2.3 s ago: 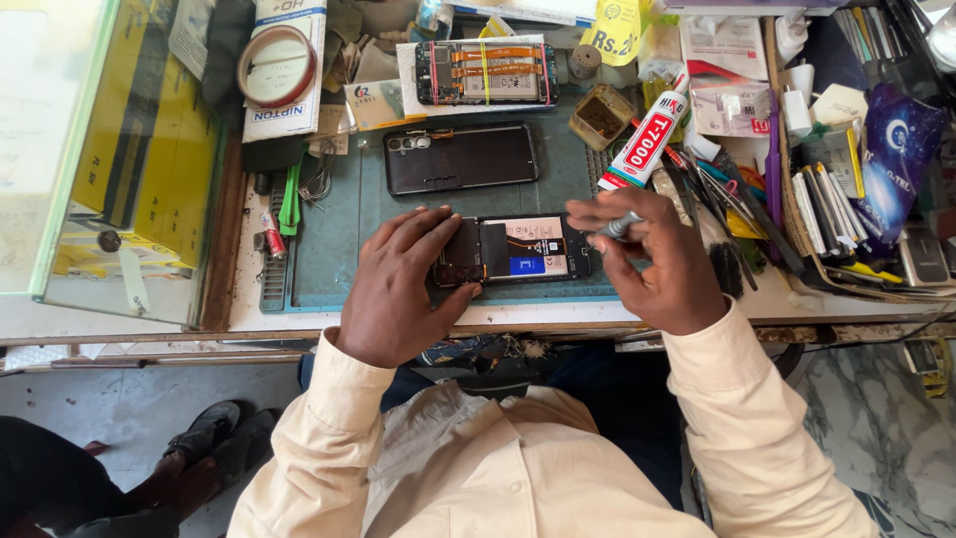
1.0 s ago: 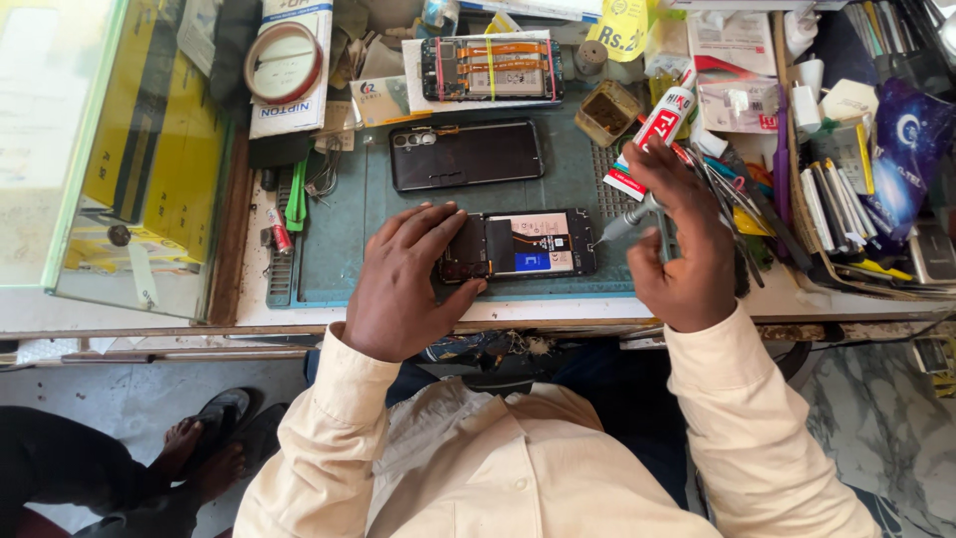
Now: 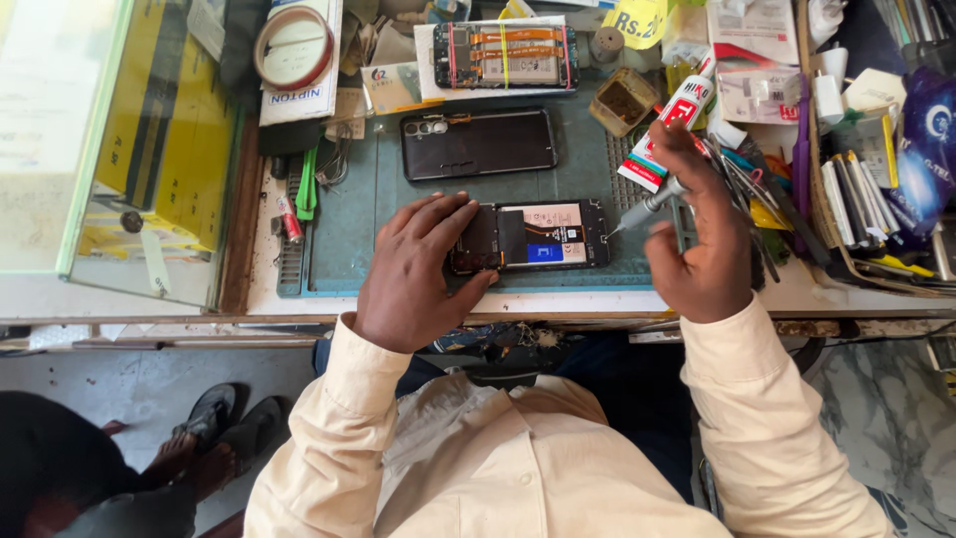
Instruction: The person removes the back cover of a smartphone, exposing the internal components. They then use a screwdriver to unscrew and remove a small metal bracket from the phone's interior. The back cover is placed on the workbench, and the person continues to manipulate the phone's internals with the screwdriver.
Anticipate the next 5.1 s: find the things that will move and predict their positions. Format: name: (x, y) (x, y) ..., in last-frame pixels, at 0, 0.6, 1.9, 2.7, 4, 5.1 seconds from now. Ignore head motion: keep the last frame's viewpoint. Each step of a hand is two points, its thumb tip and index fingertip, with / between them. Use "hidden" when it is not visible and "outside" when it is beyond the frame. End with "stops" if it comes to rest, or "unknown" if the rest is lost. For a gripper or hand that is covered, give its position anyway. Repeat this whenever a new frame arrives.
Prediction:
grey precision screwdriver: (644, 211) (640, 212) (669, 182) (641, 185) (651, 177) (638, 172)
left hand: (485, 278)/(471, 204) (484, 279)/(470, 205) (481, 279)/(464, 207) (564, 212)/(557, 213) (511, 278)/(479, 202) (509, 277)/(474, 203)
right hand: (658, 221)/(656, 147) (643, 223)/(650, 164) (622, 218)/(627, 214) (606, 205)/(603, 184) (619, 189)/(681, 125) (606, 182)/(633, 127)

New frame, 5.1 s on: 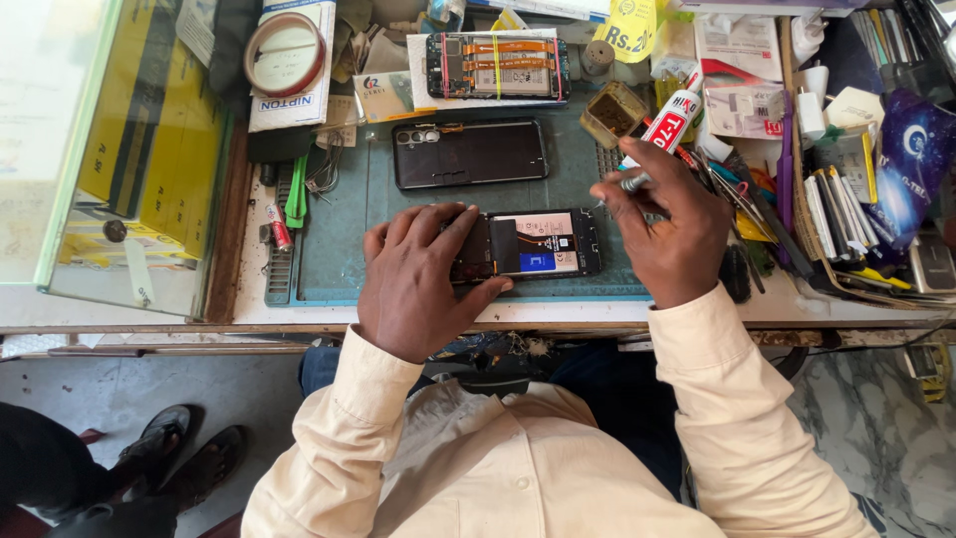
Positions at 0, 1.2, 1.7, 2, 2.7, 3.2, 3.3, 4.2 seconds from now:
grey precision screwdriver: (633, 182) (621, 182) (626, 183) (629, 182) (630, 179) (646, 164) (636, 155) (623, 129)
right hand: (601, 191)/(630, 139) (628, 195)/(628, 129) (633, 193)/(638, 121) (621, 188)/(633, 127) (625, 188)/(640, 127) (626, 180)/(676, 108) (611, 168)/(676, 91) (596, 143)/(625, 104)

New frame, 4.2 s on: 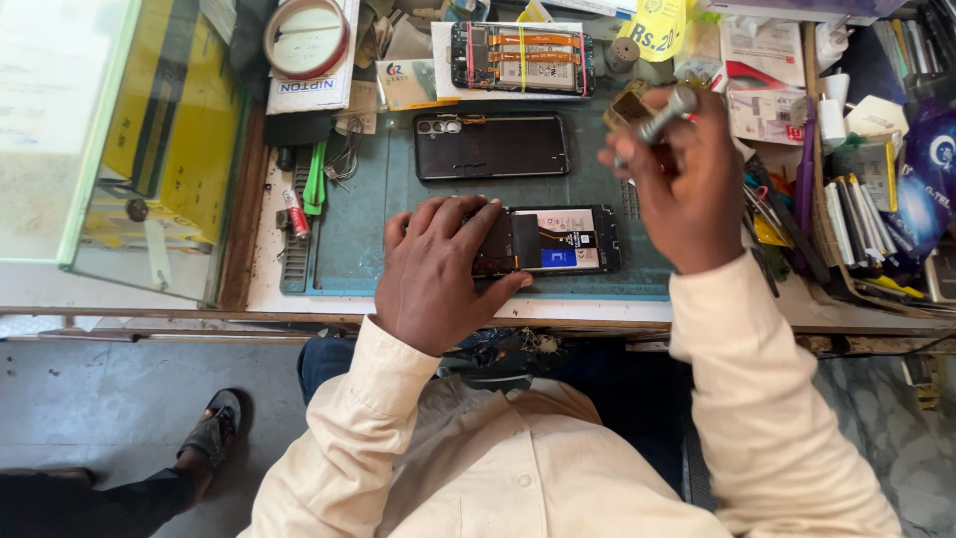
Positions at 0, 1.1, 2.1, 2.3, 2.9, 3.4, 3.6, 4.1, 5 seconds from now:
grey precision screwdriver: (654, 127) (647, 209) (645, 205) (648, 200) (638, 208) (641, 210) (645, 200) (642, 204) (606, 97)
right hand: (625, 141)/(658, 102) (619, 218)/(661, 164) (645, 209)/(650, 150) (640, 212)/(649, 149) (658, 222)/(643, 155) (654, 221)/(651, 153) (618, 219)/(650, 149) (633, 218)/(661, 135) (585, 96)/(601, 89)

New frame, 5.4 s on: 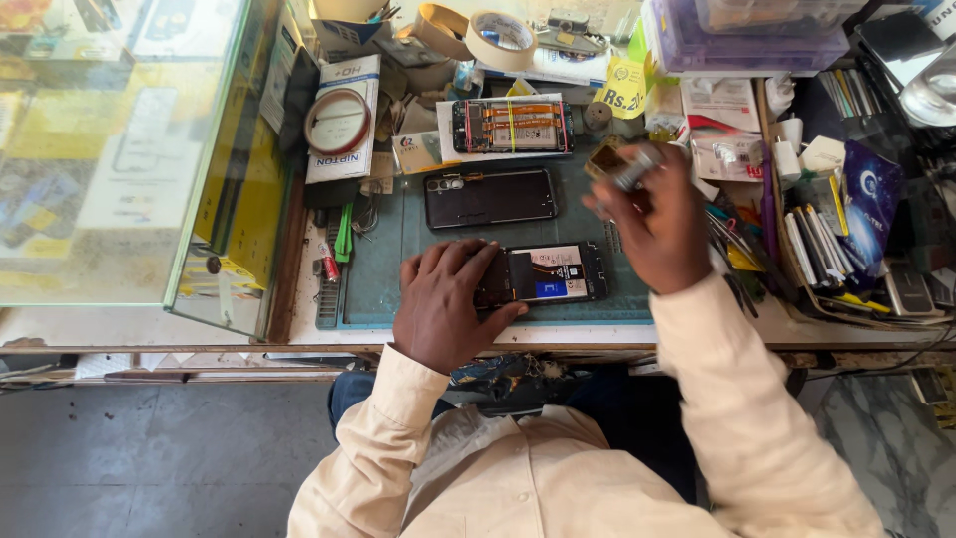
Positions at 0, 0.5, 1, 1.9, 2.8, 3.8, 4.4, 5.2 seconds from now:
grey precision screwdriver: (627, 175) (623, 265) stops
right hand: (603, 188)/(626, 156) (602, 275)/(626, 220) (594, 277)/(634, 232) (607, 281)/(626, 233) (632, 281)/(621, 234) (626, 278)/(625, 231) (637, 272)/(628, 225) (635, 278)/(633, 221)

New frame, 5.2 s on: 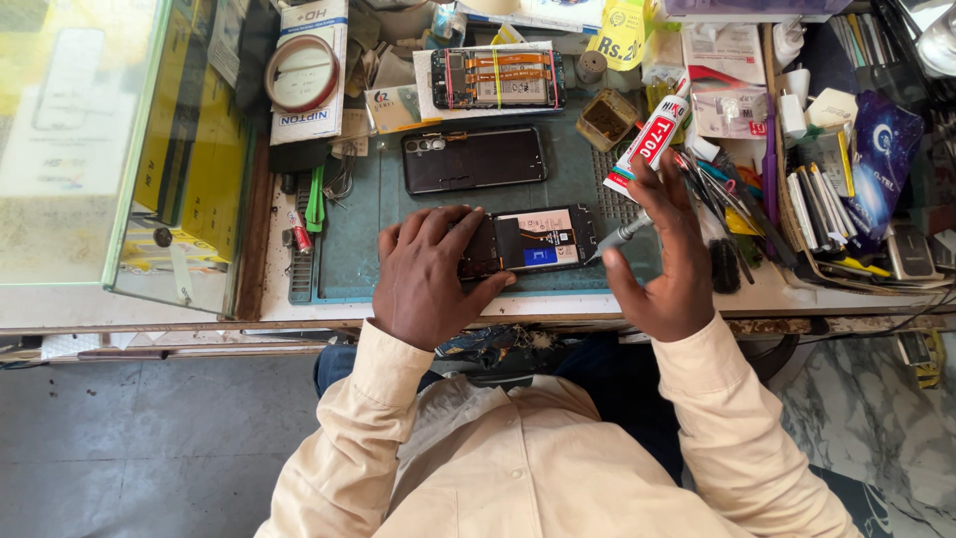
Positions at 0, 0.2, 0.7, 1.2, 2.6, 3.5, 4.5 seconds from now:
grey precision screwdriver: (620, 236) (620, 237) (630, 236) (621, 150) (636, 222) (661, 232) (691, 172)
right hand: (634, 248)/(634, 186) (639, 243)/(636, 187) (623, 252)/(650, 180) (603, 159)/(614, 141) (620, 240)/(642, 218) (654, 240)/(674, 229) (700, 184)/(711, 184)

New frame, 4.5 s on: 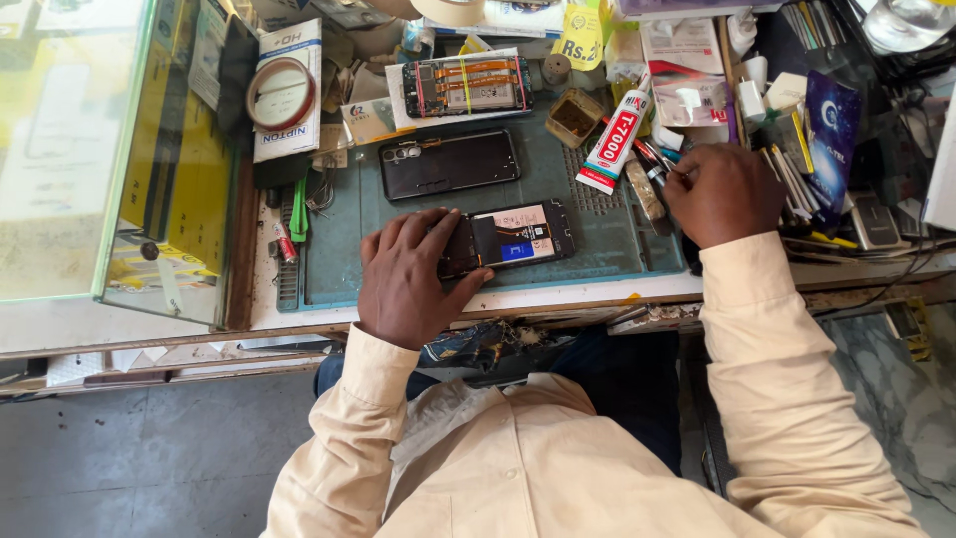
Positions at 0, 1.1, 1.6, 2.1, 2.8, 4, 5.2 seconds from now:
grey precision screwdriver: (666, 164) (686, 195) stops
opened smartphone with exposed battery: (500, 239) (520, 242) (519, 231) (519, 231) (520, 233) (518, 238) (521, 250)
thin metal pry knife: hidden (627, 284) (629, 278) (618, 272) (612, 277) (606, 279) (640, 264)
small black phone bracket: (560, 227) (560, 227) (560, 227) (560, 227) (560, 227) (574, 229) (592, 237)
left hand: (486, 278)/(453, 211) (551, 273)/(550, 201) (550, 259)/(542, 212) (550, 263)/(544, 216) (555, 263)/(544, 219) (557, 268)/(544, 221) (556, 285)/(555, 219)
right hand: (675, 175)/(685, 175) (627, 291)/(624, 272) (628, 281)/(623, 261) (618, 278)/(611, 256) (612, 282)/(607, 260) (609, 288)/(605, 263) (627, 268)/(637, 254)

